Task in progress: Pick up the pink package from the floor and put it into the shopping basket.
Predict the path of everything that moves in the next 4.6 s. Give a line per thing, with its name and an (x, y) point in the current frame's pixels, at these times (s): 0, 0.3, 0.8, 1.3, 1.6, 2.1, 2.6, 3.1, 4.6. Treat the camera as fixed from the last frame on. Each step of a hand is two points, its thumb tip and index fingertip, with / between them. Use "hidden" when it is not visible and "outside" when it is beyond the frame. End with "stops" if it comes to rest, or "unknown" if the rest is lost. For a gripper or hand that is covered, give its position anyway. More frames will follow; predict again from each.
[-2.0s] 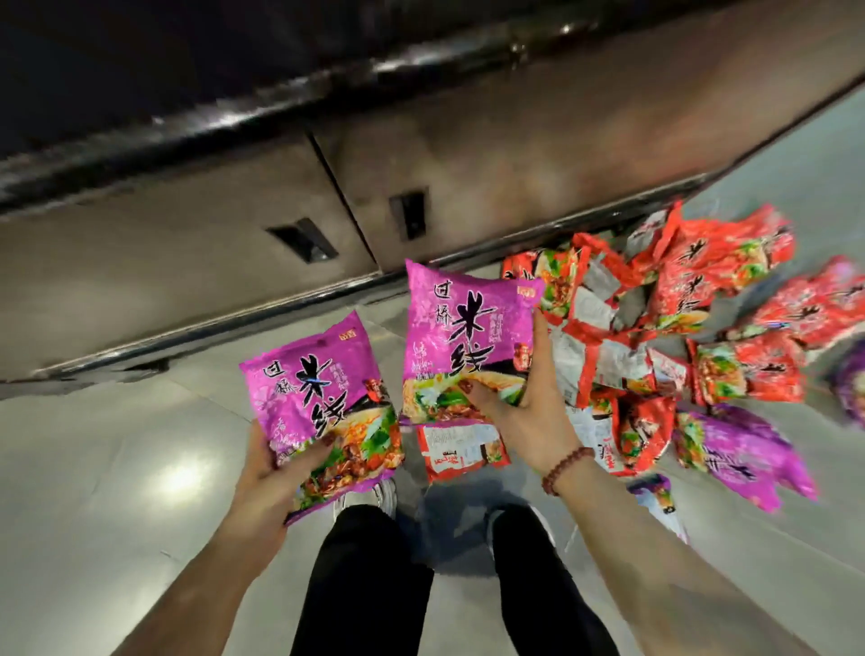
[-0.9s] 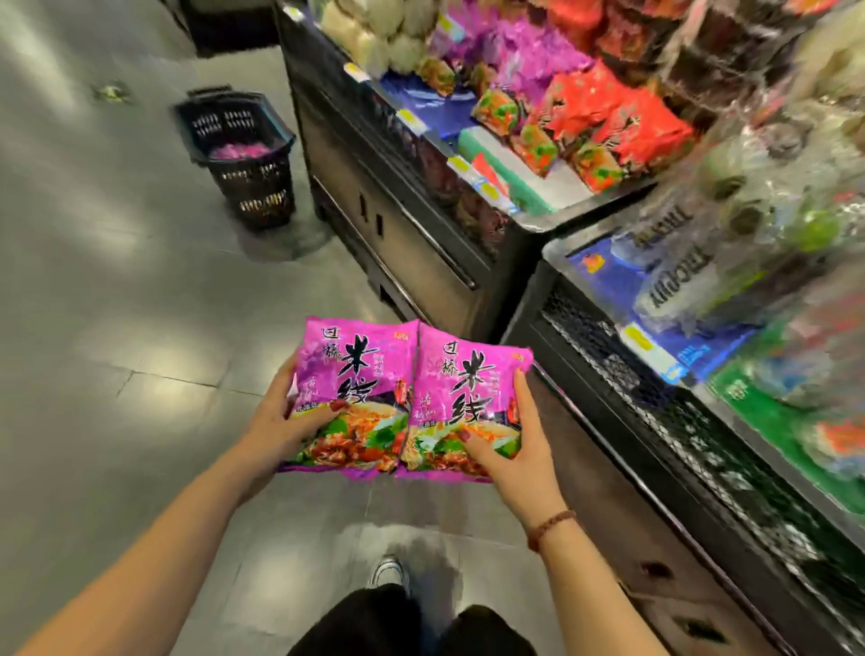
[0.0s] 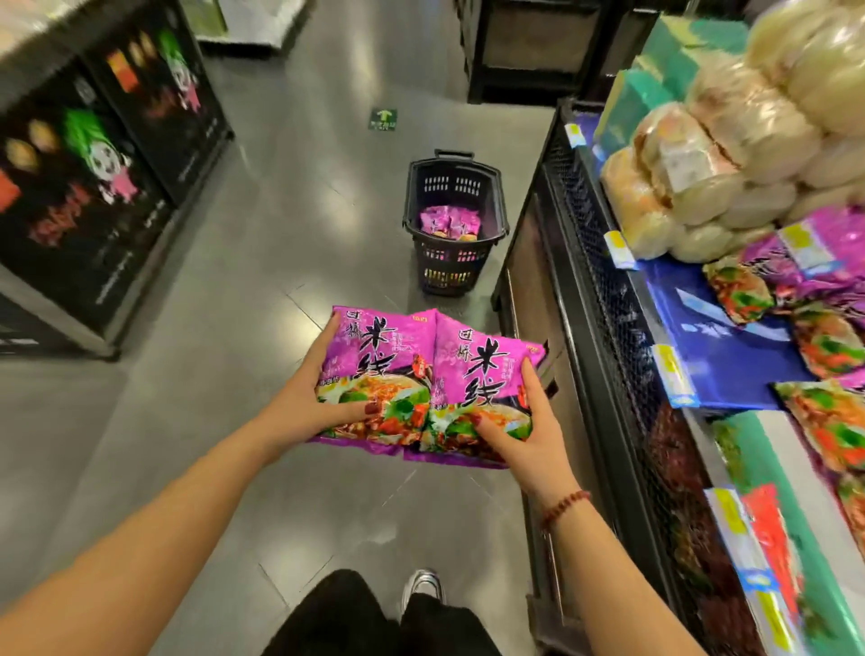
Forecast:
pink rice noodle package: (376, 379) (388, 273) (393, 140) (427, 96) (431, 97) (441, 154) (437, 217) (436, 225) (456, 129)
pink rice noodle package: (482, 391) (468, 273) (449, 142) (470, 92) (470, 97) (468, 156) (459, 216) (460, 227) (476, 131)
left hand: (377, 411)/(342, 313) (384, 305)/(361, 234) (397, 173)/(378, 138) (425, 129)/(406, 98) (429, 128)/(416, 105) (442, 181)/(431, 161) (439, 238)/(426, 222) (440, 252)/(437, 227) (485, 161)/(500, 167)
right hand: (474, 420)/(527, 360) (464, 311)/(506, 265) (450, 189)/(481, 155) (468, 134)/(489, 103) (469, 134)/(488, 117) (467, 185)/(481, 173) (458, 240)/(470, 229) (453, 256)/(459, 236) (503, 169)/(519, 182)

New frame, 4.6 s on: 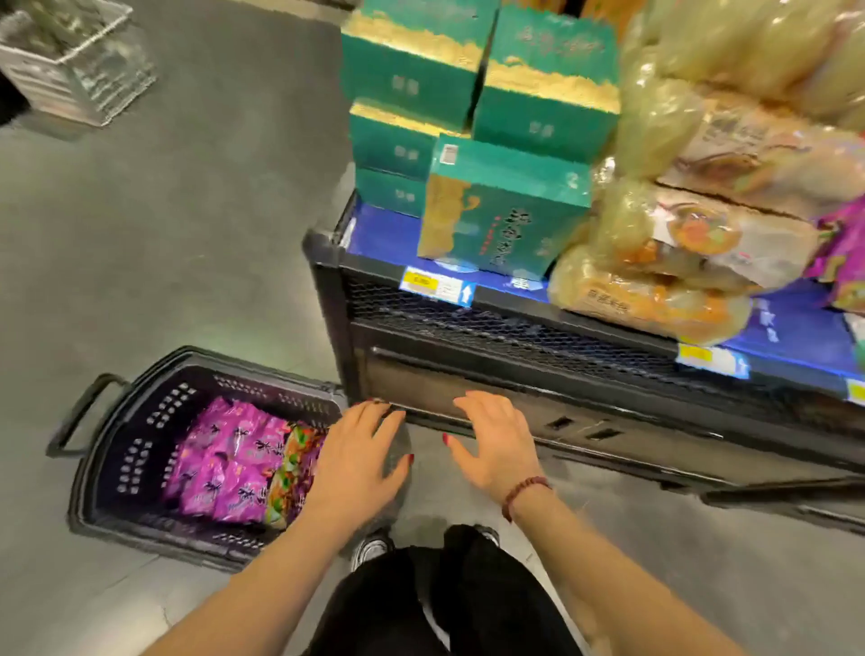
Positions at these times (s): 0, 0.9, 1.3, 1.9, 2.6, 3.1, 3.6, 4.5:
left hand: (406, 460)/(396, 424) outside outside outside outside outside outside outside
right hand: (447, 435)/(455, 406) outside outside outside outside outside outside outside

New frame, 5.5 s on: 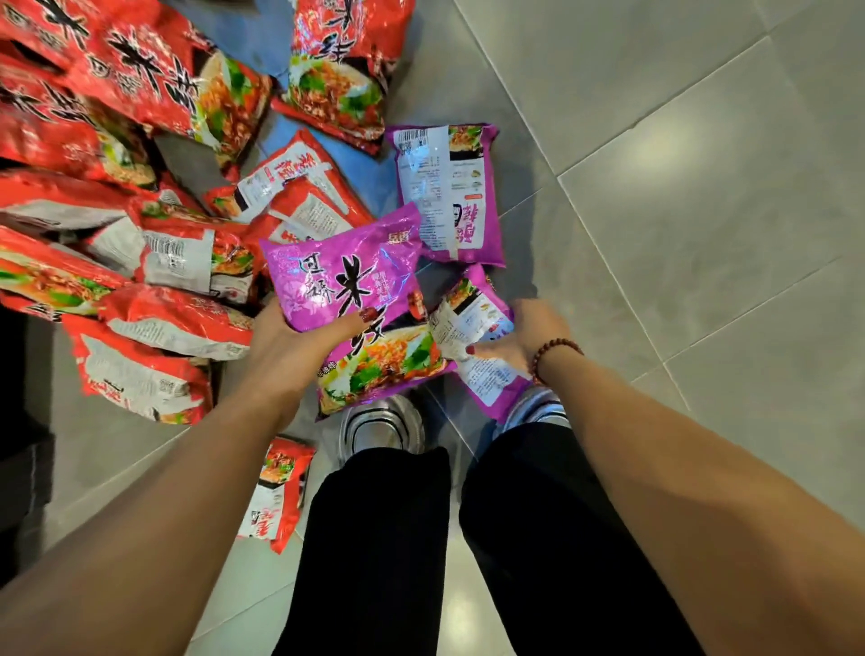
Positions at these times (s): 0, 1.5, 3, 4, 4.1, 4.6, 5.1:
pink rice noodle package: (357, 306) hidden hidden hidden hidden hidden outside
pink rice noodle package: (480, 338) hidden hidden hidden hidden hidden outside

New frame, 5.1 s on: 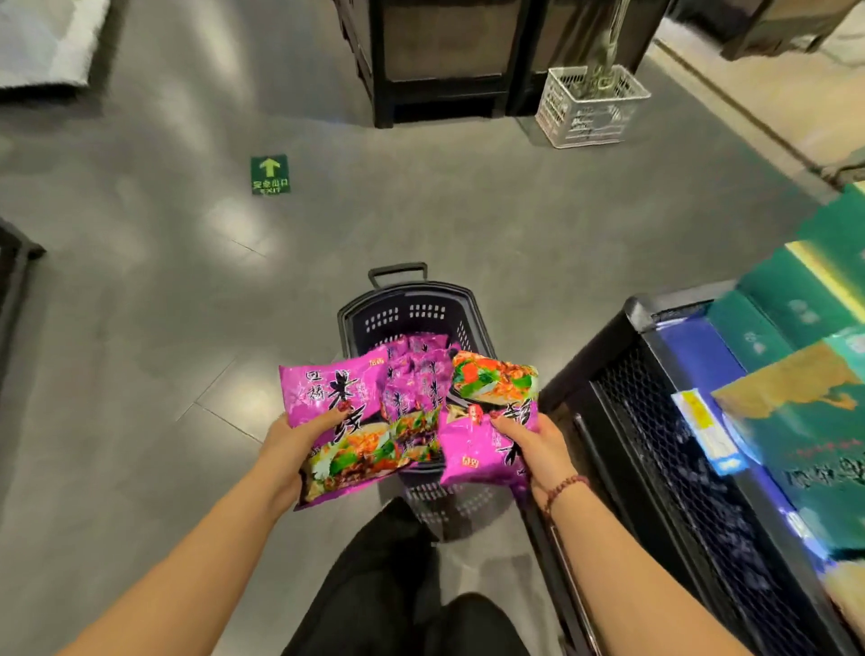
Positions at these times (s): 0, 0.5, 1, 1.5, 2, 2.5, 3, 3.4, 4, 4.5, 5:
pink rice noodle package: (342, 426) (394, 377) (405, 419) (407, 426) (408, 435) (408, 428) (408, 428) (408, 428) hidden hidden hidden
pink rice noodle package: (489, 418) (469, 362) (448, 406) (448, 421) (448, 425) (451, 426) (451, 426) (451, 426) hidden hidden hidden
left hand: (348, 410)/(338, 406) (400, 363)/(391, 363) (408, 411)/(390, 406) (410, 426)/(373, 404) (421, 444)/(410, 405) (417, 415)/(415, 385) (458, 418)/(467, 393) (572, 646)/(599, 617) outside unknown
right hand: (488, 419)/(499, 411) (468, 361)/(483, 354) (448, 406)/(459, 395) (444, 426)/(467, 398) (432, 437)/(435, 398) (449, 406)/(454, 384) (498, 442)/(519, 422) outside unknown

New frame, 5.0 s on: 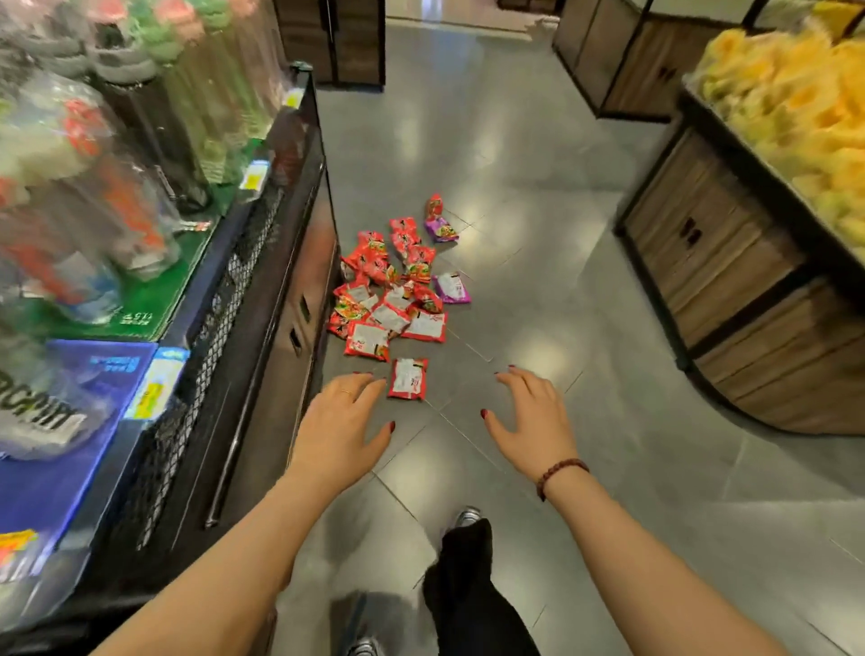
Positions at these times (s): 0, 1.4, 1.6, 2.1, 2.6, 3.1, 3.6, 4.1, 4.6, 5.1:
pink rice noodle package: (451, 288) (451, 288) (451, 288) (451, 288) (451, 288) (448, 289) (442, 258) (440, 245) (434, 258) (437, 245)
left hand: (386, 433)/(379, 388) (465, 148)/(455, 140) (459, 143)/(445, 141) (452, 163)/(437, 163) (456, 245)/(440, 248) (452, 283)/(438, 288) (441, 252)/(432, 266) (434, 245)/(424, 248) (431, 256)/(421, 260) (436, 243)/(425, 250)
right hand: (486, 412)/(498, 377) (509, 141)/(505, 133) (494, 137)/(487, 131) (468, 149)/(459, 149) (452, 241)/(445, 240) (447, 286)/(442, 284) (451, 257)/(450, 257) (449, 228)/(446, 228) (434, 243)/(433, 227) (447, 227)/(432, 213)

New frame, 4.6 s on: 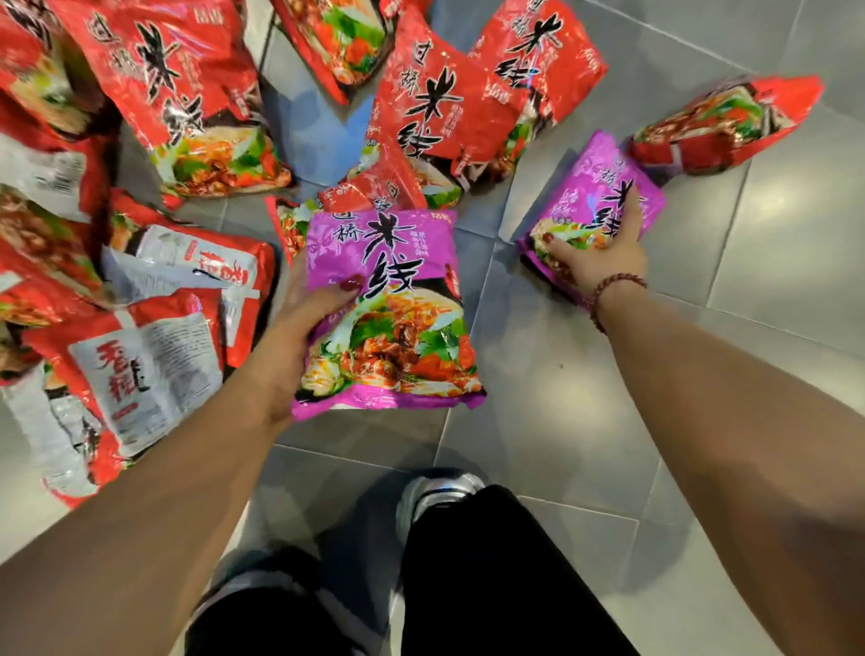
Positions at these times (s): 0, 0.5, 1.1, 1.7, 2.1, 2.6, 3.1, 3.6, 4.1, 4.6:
pink rice noodle package: (387, 310) outside hidden hidden hidden hidden hidden hidden hidden hidden
pink rice noodle package: (592, 216) (429, 272) hidden hidden hidden hidden hidden hidden hidden hidden
left hand: (372, 296)/(360, 251) outside unknown
right hand: (541, 239)/(624, 190) (382, 429)/(467, 175) unknown

